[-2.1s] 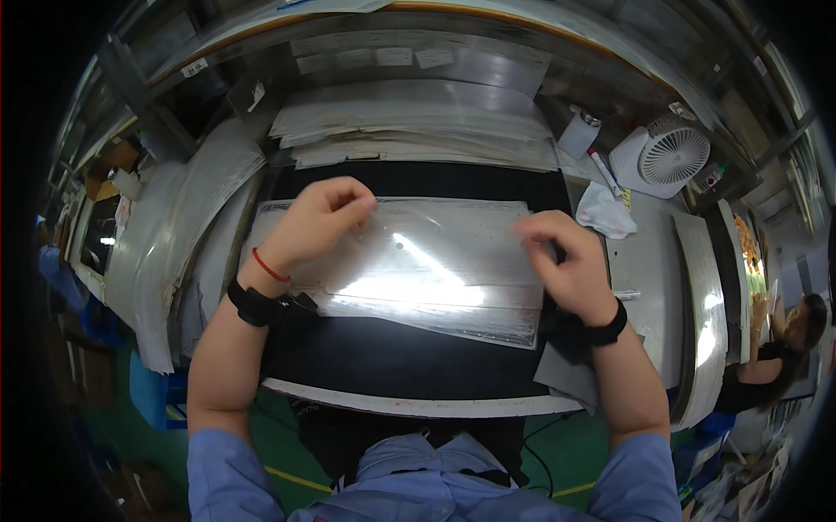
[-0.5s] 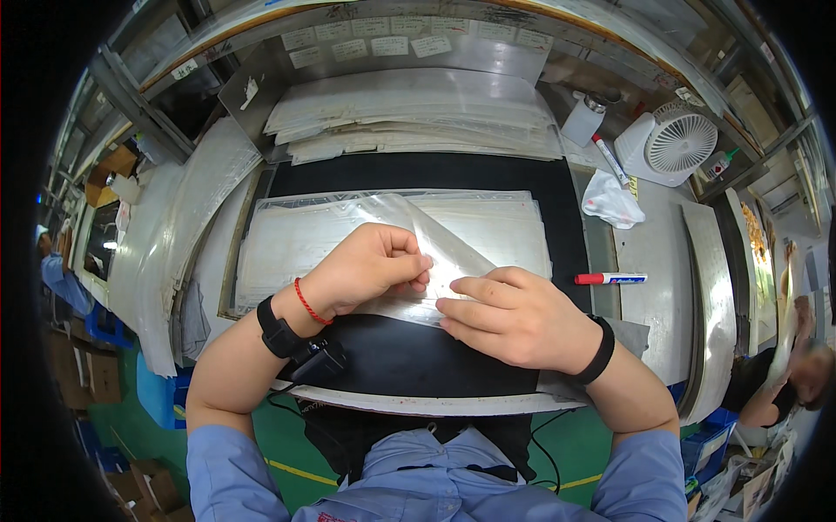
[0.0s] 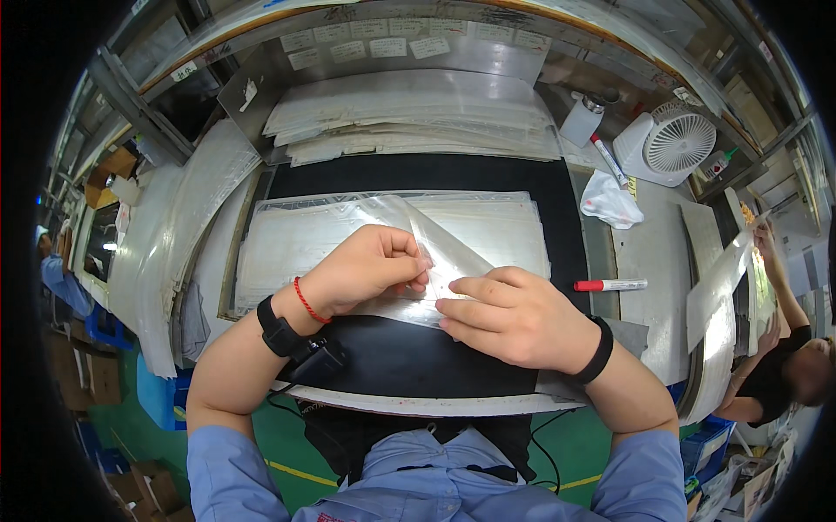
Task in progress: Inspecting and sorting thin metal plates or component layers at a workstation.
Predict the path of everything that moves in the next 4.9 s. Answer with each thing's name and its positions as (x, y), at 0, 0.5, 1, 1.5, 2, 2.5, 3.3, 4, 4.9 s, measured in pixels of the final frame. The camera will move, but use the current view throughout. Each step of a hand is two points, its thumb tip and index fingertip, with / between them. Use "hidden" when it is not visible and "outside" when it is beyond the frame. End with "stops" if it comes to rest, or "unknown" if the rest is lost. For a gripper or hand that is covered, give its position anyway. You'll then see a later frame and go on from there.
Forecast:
clear printed circuit film sheet: (425, 245) (425, 245) (426, 245) (423, 236) (430, 187) (412, 111) (440, 105) (440, 105) hidden
clear printed circuit film sheet: (718, 281) (718, 281) (718, 281) (718, 281) (718, 281) (718, 281) (646, 239) (656, 231) (530, 200)
left hand: (421, 265)/(424, 273) (427, 265)/(422, 275) (426, 264)/(423, 274) (269, 148)/(270, 162) (291, 155)/(311, 165) (256, 141)/(274, 135) (269, 149)/(284, 144) (280, 149)/(295, 144) (382, 228)/(397, 194)

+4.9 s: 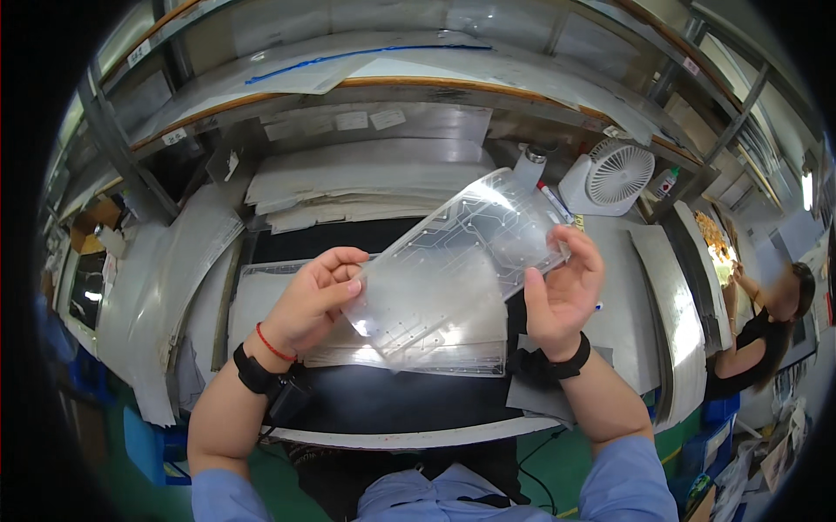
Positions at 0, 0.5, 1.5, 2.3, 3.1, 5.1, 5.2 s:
clear printed circuit film sheet: (451, 261) (452, 233) (390, 297) (400, 250) (396, 238) hidden hidden
left hand: (357, 287)/(367, 257) (282, 247)/(351, 226) (278, 256)/(279, 242) (275, 233)/(284, 234) (269, 219)/(279, 230) (254, 214)/(266, 214) (255, 216)/(267, 215)
right hand: (530, 273)/(570, 237) (448, 345)/(422, 350) (504, 265)/(501, 257) (529, 234)/(525, 231) (537, 230)/(531, 224) (492, 286)/(489, 262) (494, 287)/(491, 262)

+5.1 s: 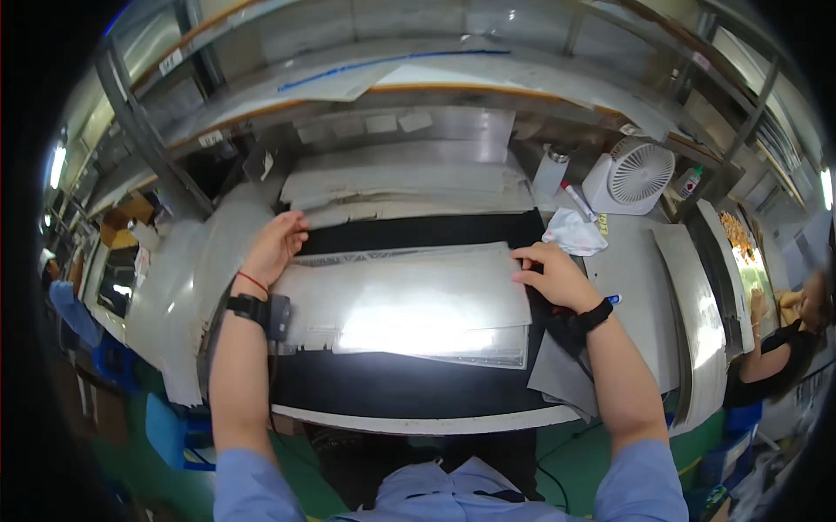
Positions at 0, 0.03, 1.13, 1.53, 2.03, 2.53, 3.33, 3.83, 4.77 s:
clear printed circuit film sheet: (405, 290) (404, 290) (417, 271) (420, 271) (423, 249) (415, 224) (426, 238) (424, 242) (421, 261)
left hand: (290, 210)/(302, 210) (290, 212)/(302, 211) (303, 230)/(311, 229) (305, 236)/(308, 238) (307, 232)/(314, 237) (297, 219)/(307, 220) (296, 230)/(303, 221) (297, 228)/(304, 218) (299, 228)/(304, 226)
right hand: (517, 281)/(515, 257) (519, 281)/(516, 258) (554, 236)/(550, 227) (549, 241)/(543, 230) (559, 230)/(554, 226) (553, 232)/(544, 227) (565, 240)/(556, 232) (556, 236)/(552, 219) (540, 255)/(533, 238)

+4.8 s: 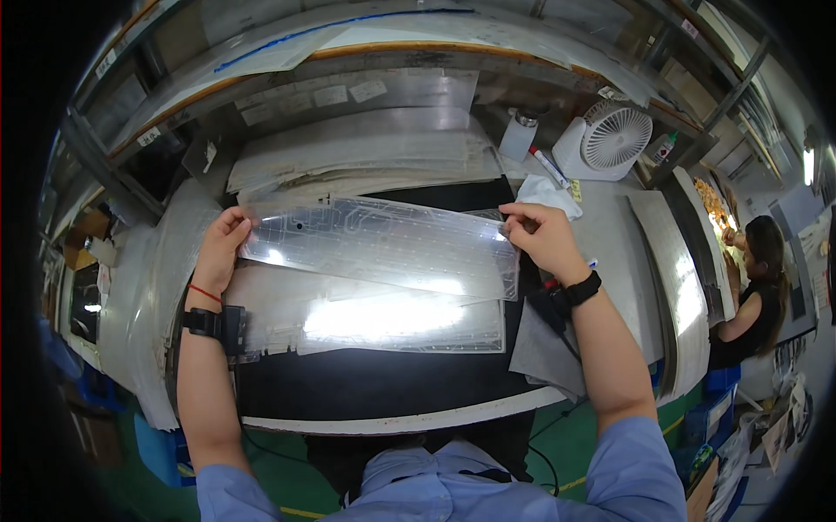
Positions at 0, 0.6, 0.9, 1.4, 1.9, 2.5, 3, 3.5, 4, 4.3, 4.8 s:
right hand: (511, 229)/(502, 210) (512, 231)/(501, 211) (512, 230)/(502, 211) (513, 228)/(508, 215) (515, 225)/(510, 208) (523, 213)/(516, 203) (531, 200)/(519, 197) (521, 210)/(517, 201) (521, 218)/(514, 201) (527, 210)/(520, 198) (517, 226)/(510, 204)

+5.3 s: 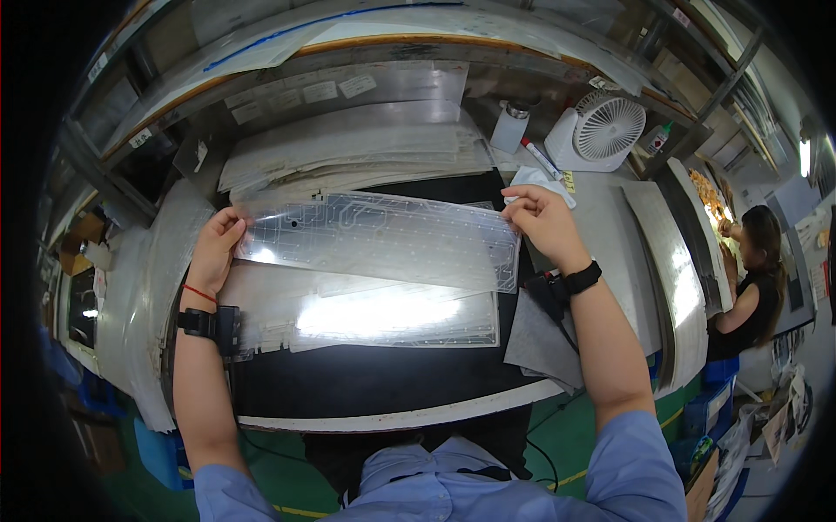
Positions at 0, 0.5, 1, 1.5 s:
clear printed circuit film sheet: (376, 238) (376, 237) (376, 235) (364, 222)
right hand: (510, 215)/(504, 194) (520, 204)/(515, 189) (516, 205)/(509, 195) (513, 197)/(504, 205)

